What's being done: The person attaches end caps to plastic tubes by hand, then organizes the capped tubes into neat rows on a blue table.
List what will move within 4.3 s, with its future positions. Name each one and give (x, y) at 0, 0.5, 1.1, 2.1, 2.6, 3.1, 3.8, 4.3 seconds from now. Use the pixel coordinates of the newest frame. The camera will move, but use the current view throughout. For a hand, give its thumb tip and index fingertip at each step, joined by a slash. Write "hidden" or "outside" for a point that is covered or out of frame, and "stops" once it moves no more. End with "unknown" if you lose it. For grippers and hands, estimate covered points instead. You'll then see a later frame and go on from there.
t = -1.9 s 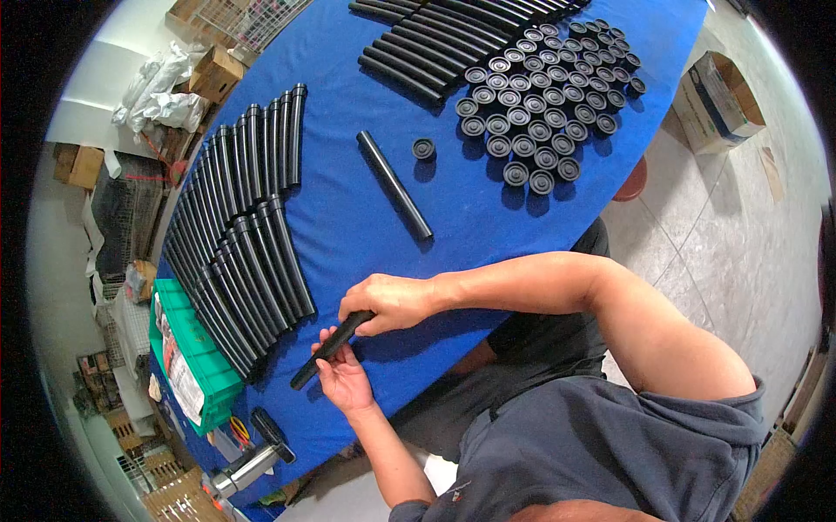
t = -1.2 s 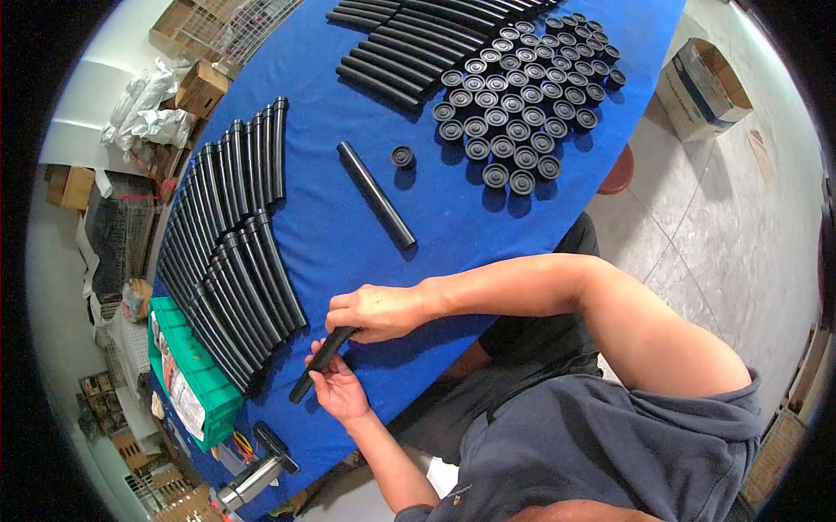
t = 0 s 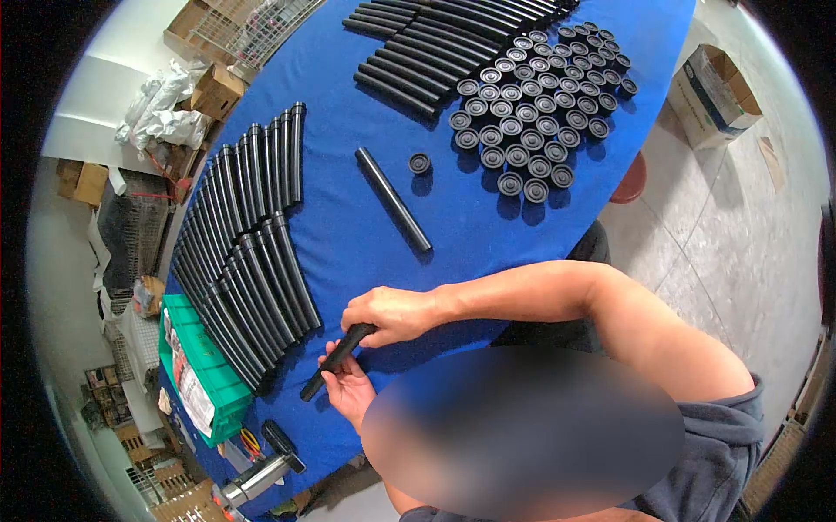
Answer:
black plastic tube with end cap: (336, 358) (335, 360) (339, 360) (333, 358) (335, 354) (343, 348) (231, 334) (230, 340)
left hand: (321, 377)/(323, 358) (323, 377)/(321, 360) (324, 377)/(321, 358) (326, 374)/(319, 358) (310, 402)/(308, 388) (357, 367)/(338, 350) (241, 314)/(230, 319) (244, 308)/(225, 320)
right hand: (367, 348)/(350, 331) (365, 348)/(351, 332) (366, 350)/(350, 331) (357, 342)/(355, 331) (357, 324)/(352, 318) (353, 325)/(336, 303) (346, 314)/(337, 293) (349, 318)/(340, 301)

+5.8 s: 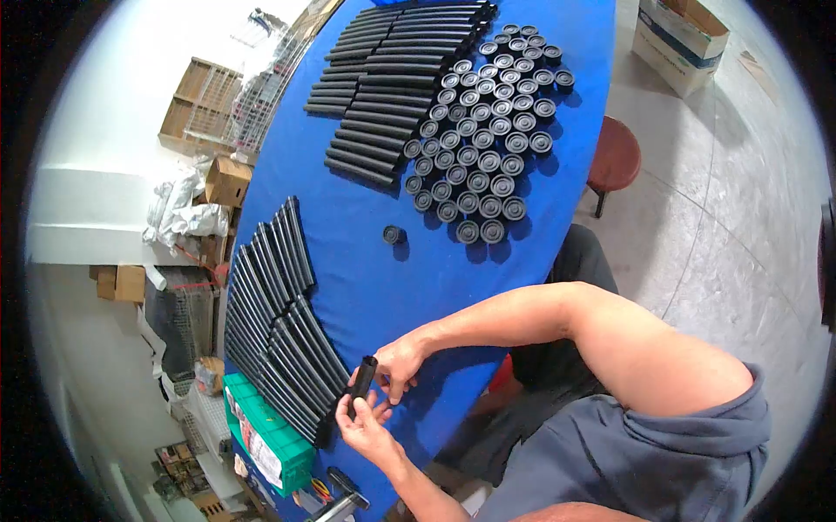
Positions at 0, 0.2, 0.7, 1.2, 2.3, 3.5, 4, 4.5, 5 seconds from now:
black plastic tube: (361, 386) (372, 391) (381, 393) (379, 395) (377, 401) (380, 399) (380, 397) (381, 392) (360, 420)
left hand: (354, 399)/(347, 394) (377, 400)/(368, 399) (389, 403)/(356, 395) (391, 408)/(377, 405) (388, 403)/(373, 404) (394, 413)/(379, 403) (396, 409)/(379, 397) (407, 407)/(398, 397) (357, 431)/(360, 414)
right hand: (393, 406)/(377, 395) (391, 409)/(361, 394) (394, 400)/(372, 399) (395, 402)/(368, 401) (395, 401)/(368, 403) (390, 400)/(371, 400) (389, 395)/(373, 395) (380, 399)/(373, 393) (397, 402)/(364, 406)

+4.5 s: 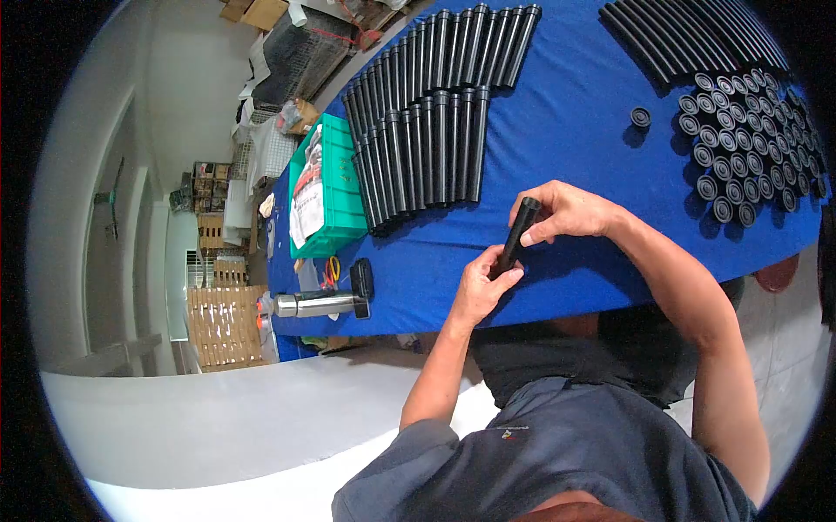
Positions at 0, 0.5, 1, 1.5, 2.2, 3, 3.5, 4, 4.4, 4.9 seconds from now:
black plastic tube: (516, 236) (474, 246) (491, 250) (491, 239) (458, 245) (458, 245) (459, 245) (466, 243) (479, 237) (483, 239)
round black end cap: (640, 117) (640, 117) (640, 117) (640, 117) (641, 109) (516, 216) (514, 219) (524, 225) stops
left hand: (520, 270)/(517, 253) (454, 252)/(468, 238) (478, 256)/(503, 244) (484, 242)/(496, 222) (480, 244)/(472, 227) (480, 241)/(474, 224) (480, 238)/(475, 224) (486, 241)/(483, 224) (444, 251)/(446, 232) (446, 253)/(458, 238)
right hand: (523, 244)/(513, 231) (535, 261)/(494, 236) (524, 257)/(499, 234) (524, 249)/(501, 223) (637, 126)/(633, 109) (514, 229)/(510, 213) (512, 232)/(506, 212) (515, 241)/(512, 220) stops

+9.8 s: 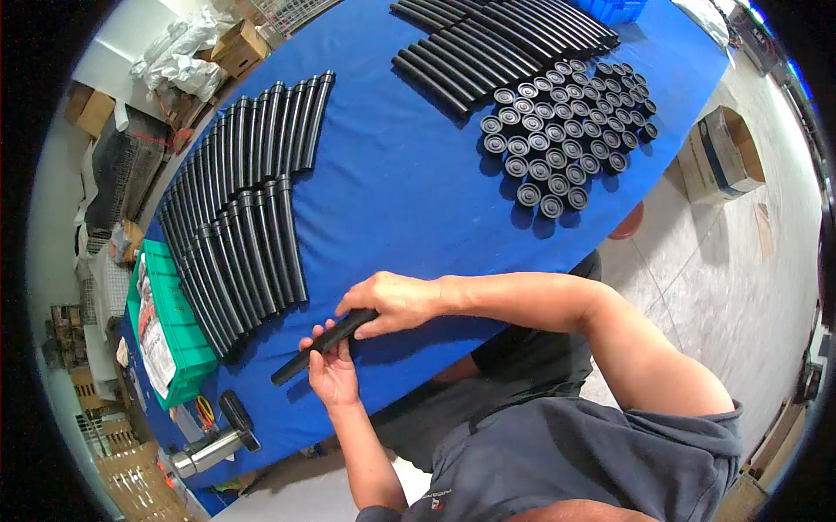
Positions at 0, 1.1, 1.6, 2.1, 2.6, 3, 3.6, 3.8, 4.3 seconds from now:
black plastic tube: (323, 343) (316, 348) (317, 347) (315, 347) (316, 346) (319, 330) (308, 320) (230, 269) (217, 285)
round black end cap: (367, 315) hidden (365, 312) (364, 319) (363, 312) (366, 290) (337, 262) (221, 219) hidden
left hand: (311, 356)/(306, 341) (311, 356)/(305, 343) (315, 355)/(306, 341) (310, 352)/(304, 341) (311, 350)/(306, 338) (321, 343)/(330, 321) (319, 331)/(300, 314) (239, 281)/(222, 275) (227, 262)/(216, 264)
right hand: (362, 337)/(337, 317) (364, 343)/(338, 322) (356, 333)/(349, 317) (363, 338)/(338, 320) (360, 331)/(335, 310) (351, 310)/(347, 305) (339, 266)/(339, 265) (339, 262)/(338, 256) (340, 266)/(340, 264)

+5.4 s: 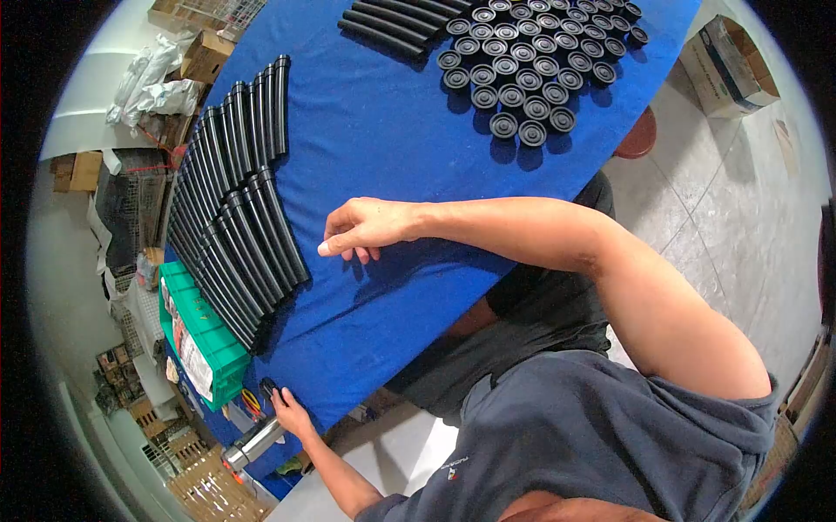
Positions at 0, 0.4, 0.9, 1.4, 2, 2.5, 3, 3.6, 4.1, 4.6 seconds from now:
bunch of black plastic tubes: (388, 23) (388, 23) (388, 23) (388, 23) (382, 23) (381, 22) (383, 23) (369, 34) (368, 49) (341, 92)
left hand: (283, 391)/(274, 390) (283, 392)/(271, 384) (265, 396)/(259, 394) (279, 402)/(268, 405) (282, 403)/(271, 406) (282, 404)/(274, 403) (281, 403)/(272, 408) (284, 228)/(272, 217) (341, 80)/(322, 70) (344, 94)/(329, 80)
right hand: (321, 253)/(333, 253) (320, 253)/(334, 253) (396, 142)/(384, 114) (392, 25)/(392, 16) (384, 47)/(384, 26) (383, 47)/(387, 25) (384, 49)/(391, 25) (382, 67)/(371, 38) (371, 49)/(378, 20) (351, 108)/(363, 86)

